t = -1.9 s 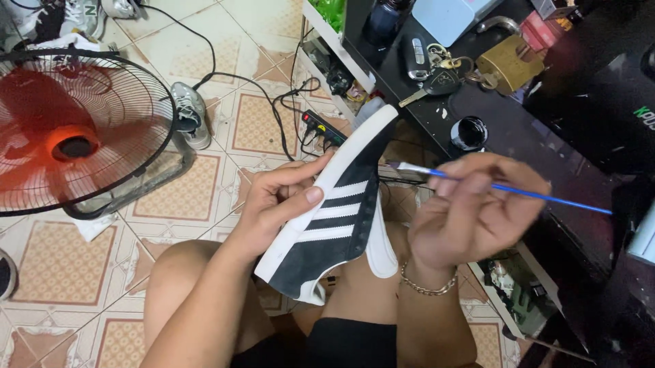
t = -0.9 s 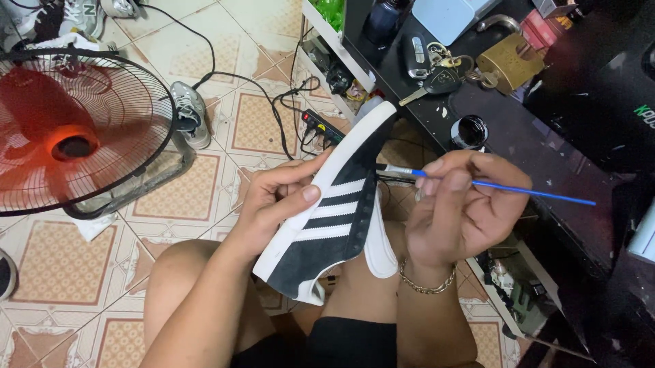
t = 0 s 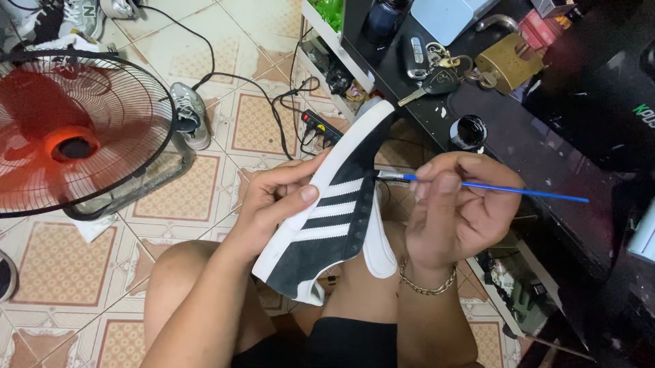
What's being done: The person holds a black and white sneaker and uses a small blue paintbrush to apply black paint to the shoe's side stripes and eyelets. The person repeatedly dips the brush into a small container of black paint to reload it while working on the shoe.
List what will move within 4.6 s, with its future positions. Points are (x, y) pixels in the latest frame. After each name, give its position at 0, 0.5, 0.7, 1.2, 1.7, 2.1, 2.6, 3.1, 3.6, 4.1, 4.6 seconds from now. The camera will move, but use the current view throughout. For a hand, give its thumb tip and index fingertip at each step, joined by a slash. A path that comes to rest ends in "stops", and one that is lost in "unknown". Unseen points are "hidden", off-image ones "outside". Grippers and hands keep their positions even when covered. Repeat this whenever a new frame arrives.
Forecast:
small blue paintbrush: (479, 186) (480, 188) (484, 187) (581, 182) (574, 184) (470, 186) (466, 186) (471, 194) (471, 189) (550, 191) (574, 181)
right hand: (453, 172)/(469, 164) (452, 173)/(466, 167) (454, 170)/(470, 164) (566, 162)/(589, 156) (557, 163)/(574, 159) (452, 172)/(463, 168) (443, 173)/(457, 167) (441, 179)/(458, 173) (444, 177)/(462, 169) (529, 168)/(552, 163) (556, 154)/(571, 151)

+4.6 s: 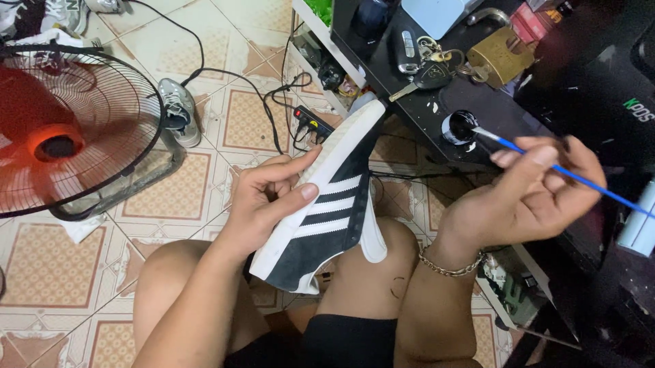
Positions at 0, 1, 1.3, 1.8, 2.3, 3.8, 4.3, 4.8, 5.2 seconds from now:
small blue paintbrush: (565, 173) (453, 181) (451, 181) (443, 181) (451, 177) (562, 164) (529, 178) (439, 163) (442, 167)
right hand: (548, 146)/(563, 143) (429, 161)/(445, 158) (425, 162)/(442, 157) (412, 164)/(431, 161) (420, 158)/(435, 158) (540, 139)/(558, 137) (522, 163)/(532, 159) (415, 152)/(428, 147) (413, 155)/(427, 152)

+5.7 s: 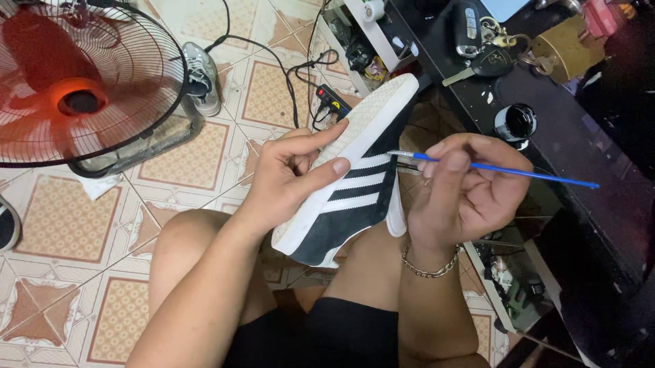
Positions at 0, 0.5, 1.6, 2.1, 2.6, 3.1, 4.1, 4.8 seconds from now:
small blue paintbrush: (491, 169) (479, 170) (619, 178) (565, 178) (493, 155) (500, 158) (494, 164) (493, 160)
right hand: (459, 147)/(473, 147) (446, 150)/(467, 144) (606, 148)/(621, 149) (563, 168)/(576, 164) (470, 141)/(488, 132) (471, 142)/(489, 136) (462, 149)/(484, 141) (459, 147)/(481, 137)

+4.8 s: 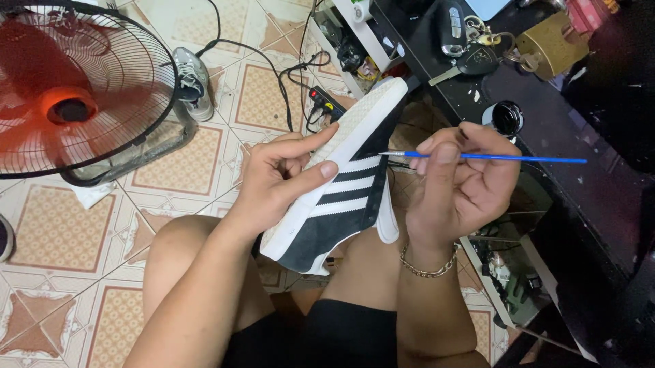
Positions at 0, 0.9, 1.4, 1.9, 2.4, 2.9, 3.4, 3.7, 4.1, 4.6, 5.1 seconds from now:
black and white sneaker: (339, 182) (333, 179) (327, 176) (325, 171) (325, 170) (324, 170) (324, 170) (325, 171) (326, 172) (329, 195) (328, 196)
small blue paintbrush: (481, 156) (614, 170) (552, 174) (457, 153) (451, 153) (449, 157) (444, 158) (444, 160) (472, 164) (612, 185) (597, 162)
left hand: (332, 172)/(333, 131) (336, 175)/(332, 132) (330, 169)/(323, 130) (329, 165)/(318, 124) (329, 165)/(319, 125) (328, 165)/(318, 125) (329, 165)/(319, 125) (329, 166)/(319, 125) (329, 166)/(321, 127) (325, 171)/(340, 145) (321, 170)/(337, 146)
right hand: (447, 144)/(468, 133) (592, 143)/(630, 135) (561, 164)/(578, 152) (435, 142)/(449, 130) (424, 140)/(439, 130) (420, 142)/(432, 136) (413, 146)/(425, 139) (412, 146)/(426, 139) (447, 141)/(464, 134) (633, 173)/(654, 167) (598, 141)/(627, 133)

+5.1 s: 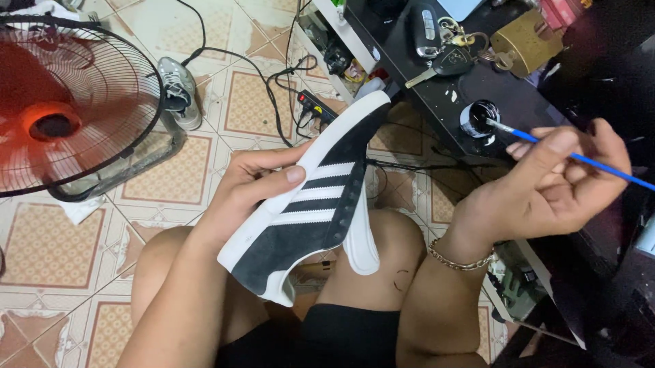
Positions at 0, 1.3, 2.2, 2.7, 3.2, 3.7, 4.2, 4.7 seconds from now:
black and white sneaker: (310, 201) (314, 202) (314, 201) (315, 177) (320, 176) (333, 193) (332, 189) (335, 194)
small blue paintbrush: (573, 155) (457, 163) (457, 165) (553, 190) (601, 168) (592, 161) (565, 197) (455, 183)
left hand: (301, 176)/(318, 151) (306, 180)/(318, 148) (305, 178)/(318, 146) (291, 163)/(313, 139) (278, 141)/(328, 156) (304, 158)/(335, 172) (302, 153)/(336, 170) (307, 158)/(338, 176)
right hand: (573, 134)/(601, 126) (436, 151)/(454, 139) (435, 155)/(453, 141) (560, 180)/(580, 167) (595, 145)/(622, 138) (569, 129)/(597, 122) (559, 177)/(580, 173) (439, 165)/(458, 160)

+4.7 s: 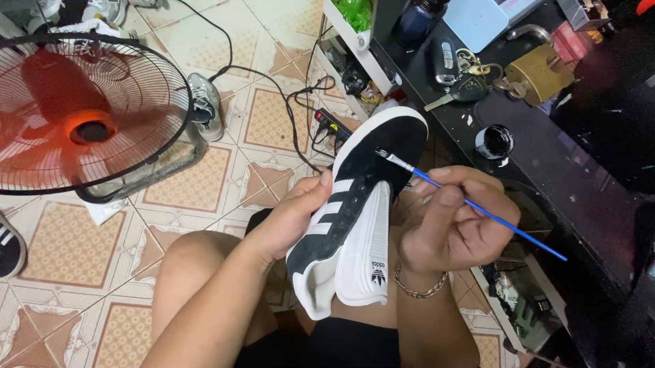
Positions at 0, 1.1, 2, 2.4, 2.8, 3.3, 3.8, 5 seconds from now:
black and white sneaker: (353, 210) (352, 208) (291, 157) (244, 121) (178, 124) (174, 167) (233, 151) (277, 138)
small blue paintbrush: (471, 204) (475, 214) (519, 212) (481, 197) (470, 168) (464, 158) (491, 191) (354, 221)
left hand: (328, 174)/(356, 193) (327, 175)/(354, 190) (266, 139)/(314, 137) (206, 121)/(243, 93) (133, 135)/(179, 90) (143, 154)/(201, 134) (202, 139)/(261, 120) (232, 133)/(285, 118)
right hand: (455, 187)/(474, 183) (451, 194)/(471, 188) (520, 192)/(528, 190) (473, 180)/(480, 182) (462, 159)/(472, 158) (453, 150)/(467, 146) (492, 177)/(508, 171) (312, 202)/(339, 186)

